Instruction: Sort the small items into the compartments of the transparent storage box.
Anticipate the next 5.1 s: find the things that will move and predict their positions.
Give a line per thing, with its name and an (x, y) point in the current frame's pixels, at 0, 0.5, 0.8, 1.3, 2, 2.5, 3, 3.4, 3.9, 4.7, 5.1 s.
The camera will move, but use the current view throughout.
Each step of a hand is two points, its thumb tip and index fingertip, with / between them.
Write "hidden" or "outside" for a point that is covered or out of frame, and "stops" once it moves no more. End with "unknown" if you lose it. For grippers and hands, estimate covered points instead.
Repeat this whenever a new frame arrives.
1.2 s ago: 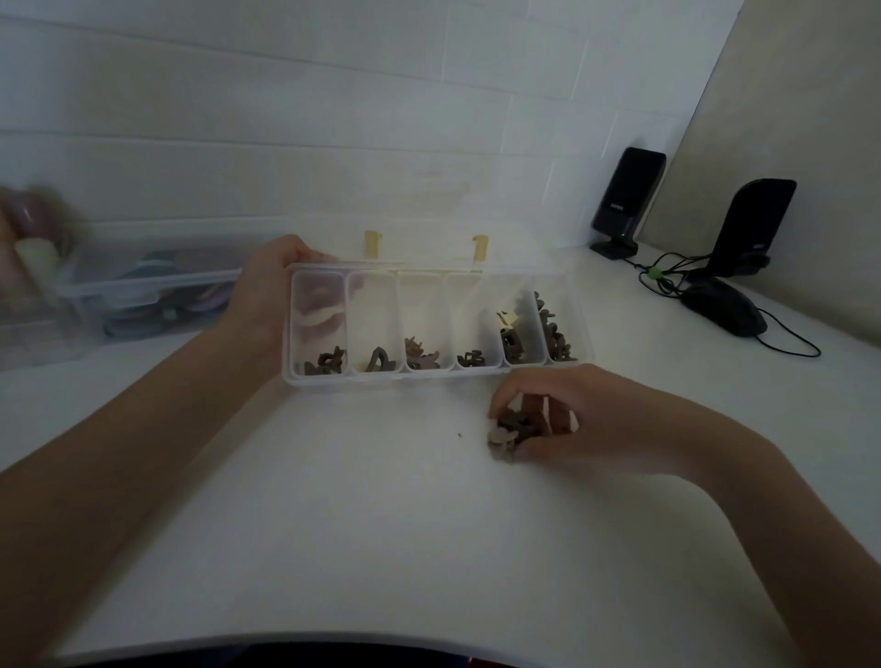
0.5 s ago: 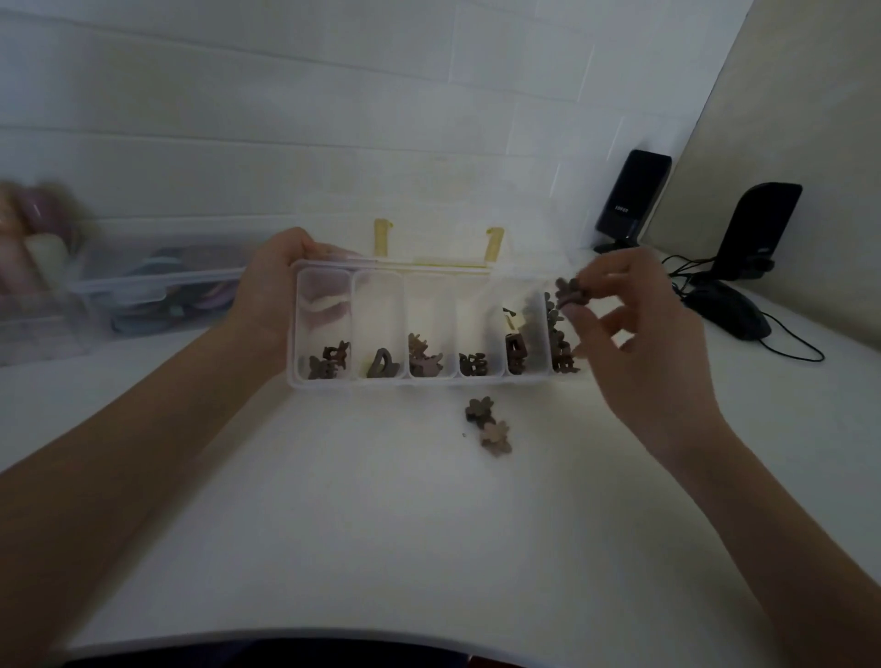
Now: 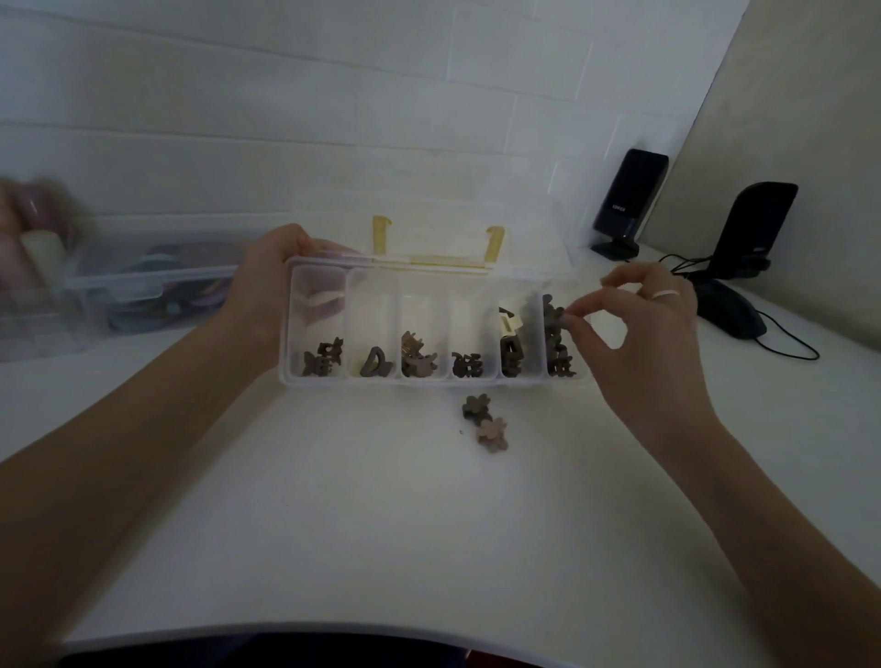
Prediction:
clear compartment box with yellow handle: (434, 322) (437, 318) (432, 312) (433, 316) (428, 325) (430, 321) (429, 319) (430, 319) (413, 313) stops
dark olive flower hair clip: (476, 408) (476, 408) (476, 408) (482, 385) (551, 317) (537, 306) stops
beige flower hair clip: (491, 434) (491, 434) (491, 434) (491, 434) (491, 434) (491, 434) (496, 418) (515, 358) (552, 306) (537, 346) (536, 347)
left hand: (323, 258)/(357, 261) (323, 254)/(351, 257) (318, 258)/(334, 256) (319, 256)/(339, 256) (317, 253)/(333, 255) (317, 249)/(336, 253) (314, 249)/(330, 253) (313, 248)/(329, 253) (299, 240)/(314, 243) (293, 243)/(314, 244) (306, 250)/(327, 250)
right hand: (566, 317)/(569, 314) (586, 311)/(561, 296) (515, 375)/(491, 371) (493, 372)/(473, 367) (556, 305)/(553, 308) (532, 331)/(526, 330) (466, 429)/(478, 427) (505, 363)/(495, 360) (551, 316)/(551, 290) (534, 350)/(533, 350) (527, 351)/(526, 347)

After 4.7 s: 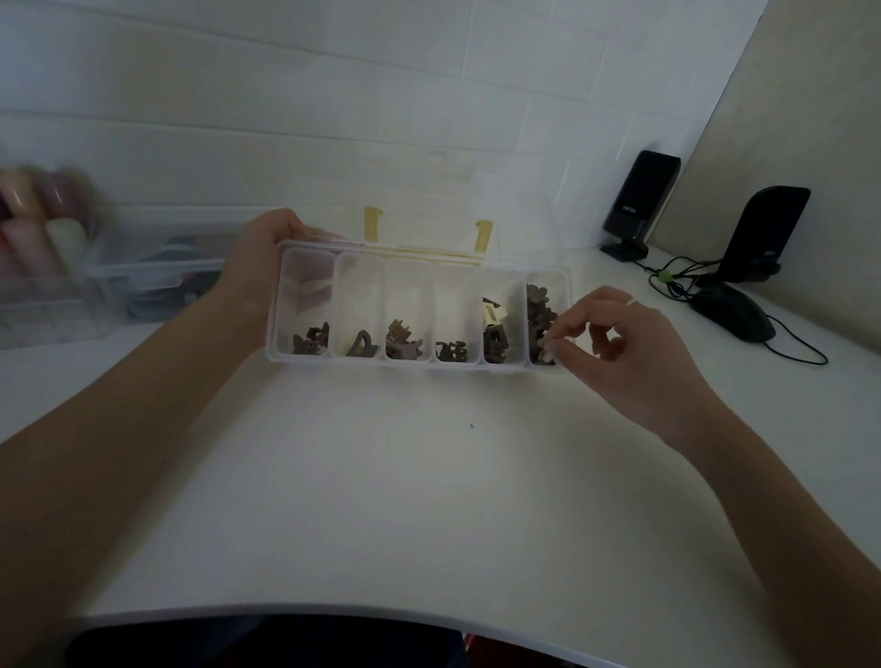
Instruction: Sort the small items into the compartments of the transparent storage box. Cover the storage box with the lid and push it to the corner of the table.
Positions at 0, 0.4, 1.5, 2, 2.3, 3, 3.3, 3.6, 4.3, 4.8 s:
clear compartment box with yellow handle: (421, 307) (427, 306) (474, 334) (482, 343) (485, 341) (486, 348) (490, 353) (484, 360) (488, 344) (498, 282)
beige flower hair clip: (548, 343) (547, 344) (598, 353) (598, 353) (598, 353) hidden hidden hidden hidden hidden
left hand: (309, 237)/(329, 238) (322, 243)/(343, 244) (368, 237)/(397, 274) (362, 238)/(368, 225) (333, 246)/(347, 261) (393, 273)/(413, 280) (411, 360)/(394, 279) (426, 385)/(384, 288) (430, 363)/(385, 284) (456, 291)/(467, 248)
right hand: (546, 347)/(545, 347) (539, 348)/(538, 343) (627, 286)/(562, 303) (643, 279)/(592, 280) (665, 296)/(617, 280) (625, 308)/(593, 303) (562, 371)/(596, 324) (556, 384)/(602, 333) (588, 367)/(605, 329) (585, 259)/(587, 261)

